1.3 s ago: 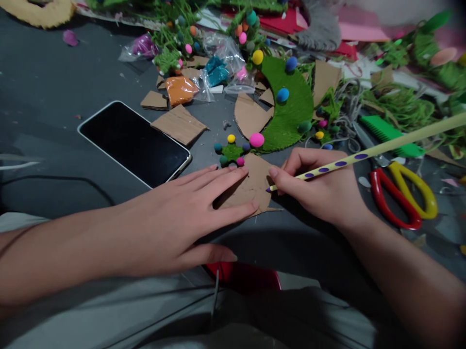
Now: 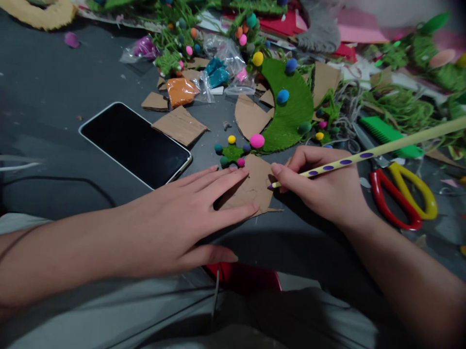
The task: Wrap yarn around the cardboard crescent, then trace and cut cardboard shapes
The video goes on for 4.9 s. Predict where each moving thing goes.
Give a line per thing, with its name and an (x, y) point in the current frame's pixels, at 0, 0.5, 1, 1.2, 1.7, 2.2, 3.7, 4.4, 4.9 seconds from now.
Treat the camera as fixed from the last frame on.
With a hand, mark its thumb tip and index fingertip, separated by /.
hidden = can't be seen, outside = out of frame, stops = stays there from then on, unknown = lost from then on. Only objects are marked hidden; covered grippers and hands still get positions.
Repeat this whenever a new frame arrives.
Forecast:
yellow pencil with purple dots: (368, 153) (371, 154) (380, 154) (384, 154) (396, 153) (402, 153) (415, 156) (400, 148) (401, 148)
left hand: (233, 251)/(259, 208) (232, 252)/(258, 210) (233, 252)/(260, 209) (233, 248)/(250, 213) (229, 220)/(194, 247) (107, 134)/(135, 102) (246, 220)/(249, 189) (245, 210)/(253, 196) (245, 210)/(255, 197)
right hand: (270, 172)/(286, 185) (271, 164)/(287, 179) (274, 158)/(290, 172) (286, 142)/(291, 161) (291, 139)/(289, 161) (291, 141)/(288, 163) (284, 147)/(284, 168) (273, 161)/(289, 173) (275, 161)/(290, 174)

